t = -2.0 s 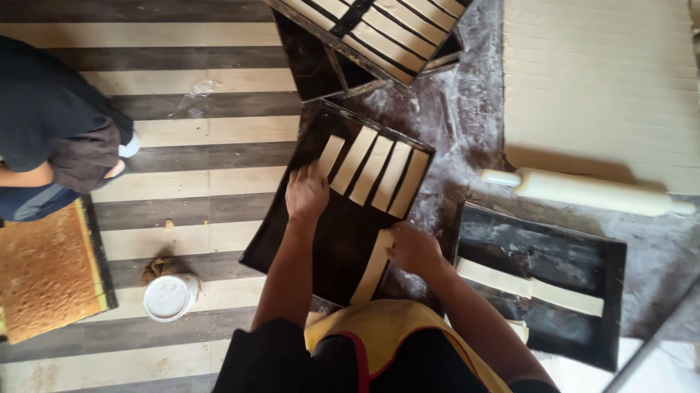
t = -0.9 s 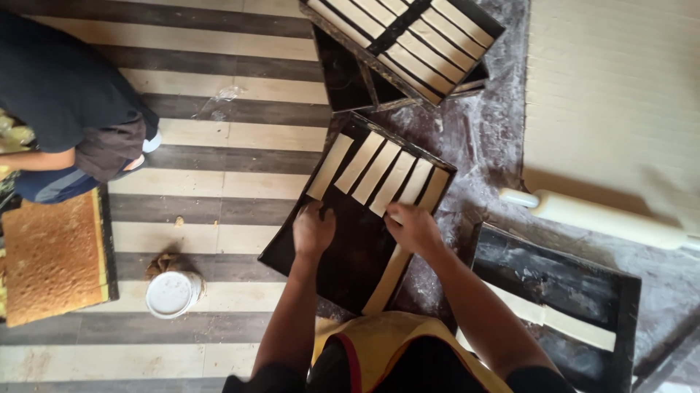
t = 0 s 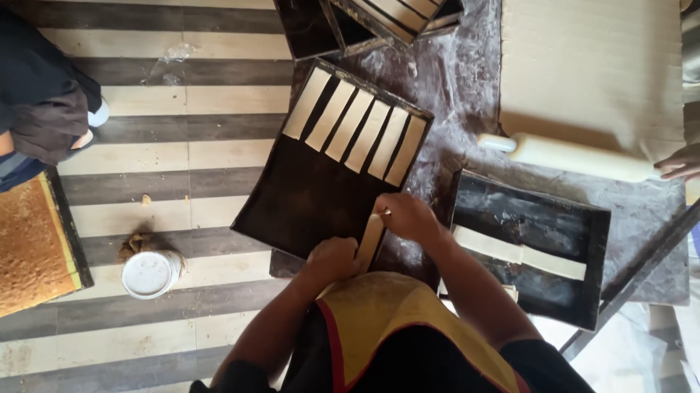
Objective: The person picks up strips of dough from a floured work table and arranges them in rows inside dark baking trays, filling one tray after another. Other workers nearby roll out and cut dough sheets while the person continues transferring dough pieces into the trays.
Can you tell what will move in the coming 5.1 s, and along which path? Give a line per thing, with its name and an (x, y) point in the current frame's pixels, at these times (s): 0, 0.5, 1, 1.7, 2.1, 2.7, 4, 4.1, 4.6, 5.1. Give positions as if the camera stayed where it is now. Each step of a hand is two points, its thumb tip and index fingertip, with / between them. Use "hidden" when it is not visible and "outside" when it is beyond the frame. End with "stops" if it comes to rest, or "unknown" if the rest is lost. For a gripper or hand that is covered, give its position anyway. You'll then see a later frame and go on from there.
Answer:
pale dough strip: (370, 242) (353, 216) (359, 219) (344, 233) stops
pale dough strip: hidden hidden hidden (336, 205) (337, 214) (323, 225) stops
pale dough strip: hidden hidden hidden hidden hidden (325, 200) (308, 209) stops
pale dough strip: hidden hidden hidden hidden hidden hidden (459, 230) (429, 213) (294, 172) (287, 169)
left hand: (364, 259)/(354, 247) (348, 249)/(332, 232) (359, 245)/(347, 213) (335, 233)/(321, 201) (334, 243)/(321, 213) (317, 226)/(299, 202) (372, 230)/(373, 199) (392, 241)/(394, 202) (279, 190)/(277, 182) (285, 192)/(273, 180)
right hand: (380, 208)/(381, 204) (381, 208)/(381, 195) (382, 208)/(386, 204) (379, 215)/(383, 209) (380, 207)/(382, 203) (424, 218)/(432, 199) (470, 217)/(473, 211) (447, 209)/(444, 201) (446, 199)/(440, 186) (491, 265)/(503, 261)

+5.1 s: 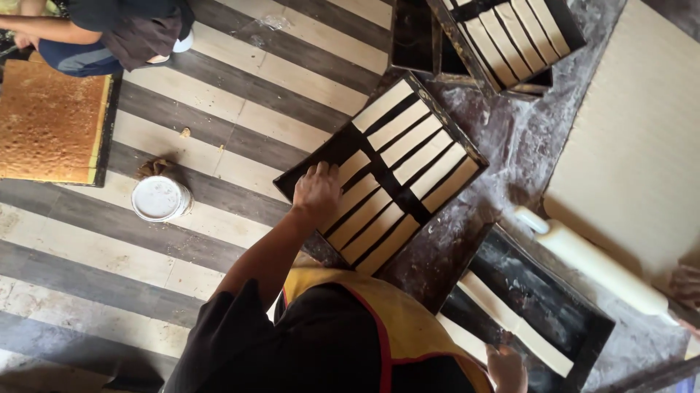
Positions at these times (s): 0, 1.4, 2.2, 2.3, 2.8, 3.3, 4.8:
dark baking tray: (382, 176) (382, 176) (382, 176) (382, 176) (384, 189) (384, 202) outside
pale dough strip: (348, 170) hidden (341, 200) stops
pale dough strip: hidden (337, 181) (319, 183) (323, 183) outside stops
left hand: (338, 188)/(332, 174) (325, 207)/(302, 171) (330, 218)/(315, 206) (334, 217)/(318, 195) (302, 199)/(284, 189) (311, 220)/(309, 210) (422, 13)/(422, 16)
right hand: (488, 345)/(500, 347) (381, 162)/(388, 144) (348, 175)/(346, 162) (353, 178)/(350, 161) (399, 233)/(429, 202) (416, 251)/(442, 221) (430, 214)/(461, 205)

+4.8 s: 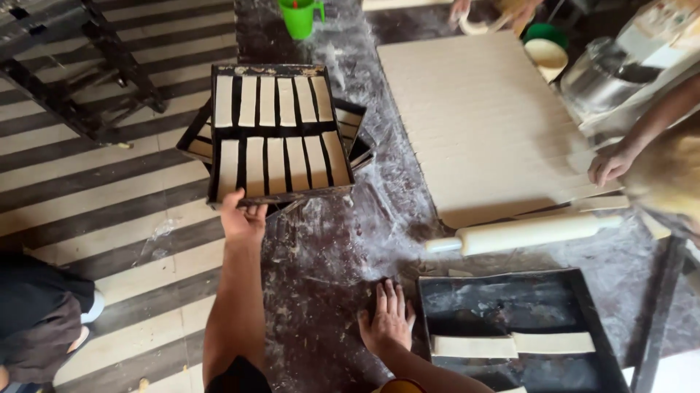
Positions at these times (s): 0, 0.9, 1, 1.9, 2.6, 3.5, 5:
dark baking tray: (278, 133) (262, 163) (262, 163) (262, 163) (262, 163) (278, 171) (300, 65)
dark baking tray: (279, 140) (279, 140) (279, 140) (279, 140) (279, 140) (299, 177) (341, 112)
dark baking tray: (268, 213) (268, 213) (259, 213) (283, 225) (291, 232) (279, 241) hidden
left hand: (237, 187)/(240, 188) (281, 223)/(276, 216) (279, 211)/(270, 210) (284, 241)/(270, 241) (288, 246)/(277, 241) (286, 248)/(275, 245) unknown
right hand: (363, 311)/(382, 282) (363, 320)/(383, 292) (362, 321)/(382, 292) (365, 278)/(369, 270) (346, 225)/(345, 252) (370, 188)/(367, 188) (356, 118)/(355, 111)

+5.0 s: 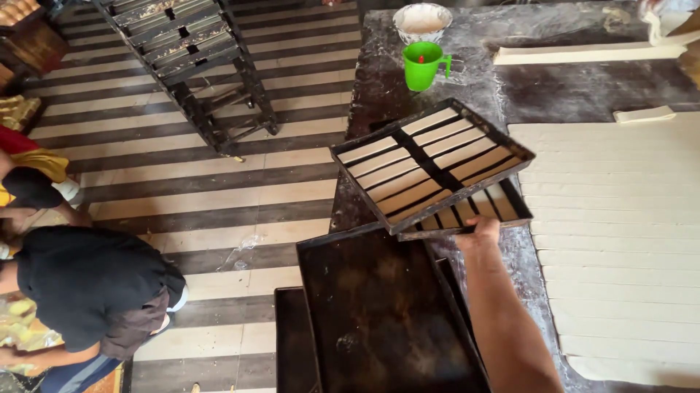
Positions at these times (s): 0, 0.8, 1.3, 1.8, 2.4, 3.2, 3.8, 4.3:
dark baking tray: (430, 164) (420, 154) (408, 188) hidden hidden hidden hidden hidden
dark baking tray: (454, 202) (431, 200) (441, 204) (441, 204) (441, 204) (441, 204) (441, 204) hidden
dark baking tray: hidden hidden (394, 317) (394, 314) (373, 328) (399, 351) (381, 366) (405, 381)
right hand: (473, 214)/(472, 205) (442, 212)/(439, 220) (515, 342)/(509, 328) outside outside/(440, 386) (543, 368)/(548, 362) outside outside

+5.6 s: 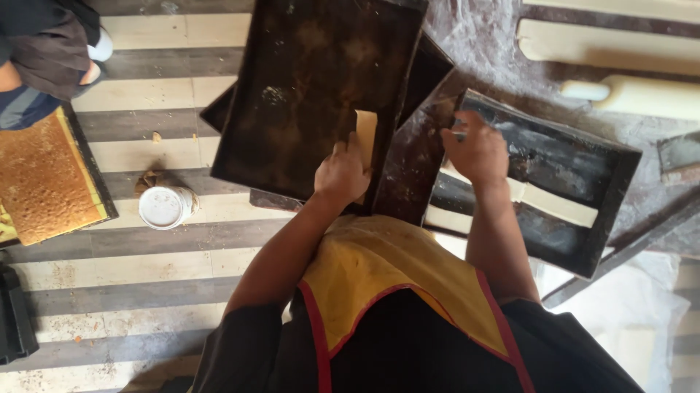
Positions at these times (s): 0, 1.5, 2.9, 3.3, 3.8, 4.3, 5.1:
pale dough strip: (364, 142) (380, 163) stops
pale dough strip: (451, 221) (481, 215) (364, 147) (361, 169) (356, 156) (356, 169) (354, 153)
left hand: (369, 171)/(348, 134) (364, 154)/(357, 127) (358, 181)/(344, 161) (360, 185)/(344, 135) (327, 161)/(311, 143) (341, 175)/(323, 140) (304, 157)/(296, 131)
right hand: (446, 131)/(459, 114) (490, 222)/(512, 208) (371, 116)/(372, 101) (367, 145)/(371, 134) (366, 116)/(370, 104) (350, 141)/(353, 128) (367, 114)/(371, 102)

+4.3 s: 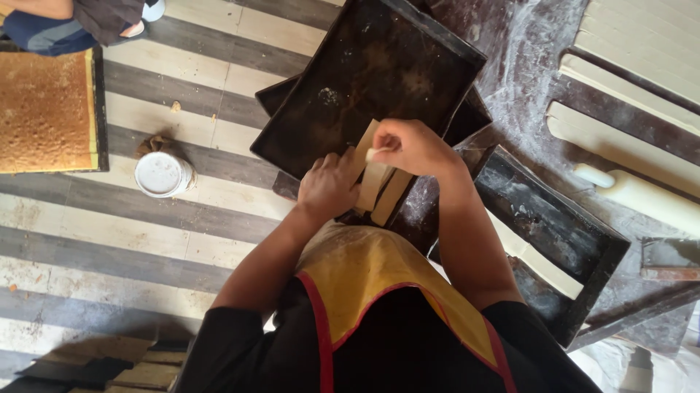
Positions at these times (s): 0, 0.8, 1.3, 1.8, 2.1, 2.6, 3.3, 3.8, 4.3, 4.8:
pale dough strip: (372, 183) (369, 169) (380, 173) (367, 164) (366, 163) (368, 172) (367, 157) (379, 163) (388, 174) (388, 174)
pale dough strip: hidden hidden (346, 132) (314, 102) (317, 111) (319, 115) (324, 121) stops
pale dough strip: hidden hidden hidden hidden hidden (318, 128) (295, 93) (309, 101) (305, 123) (305, 123)
left hand: (354, 185)/(347, 149) (323, 158)/(322, 133) (339, 170)/(342, 147) (313, 128)/(301, 103) (309, 135)/(304, 107) (307, 149)/(308, 130) (281, 127)/(275, 115) (339, 116)/(325, 102) (432, 107)/(414, 89) (436, 112)/(432, 81)
right hand: (374, 157)/(380, 146) (392, 137)/(399, 128) (360, 112)/(365, 99) (390, 137)/(397, 129) (391, 135)/(398, 128) (334, 99)/(338, 89) (397, 126)/(399, 121) (406, 132)/(407, 126) (486, 116)/(507, 99) (476, 244)/(477, 240)

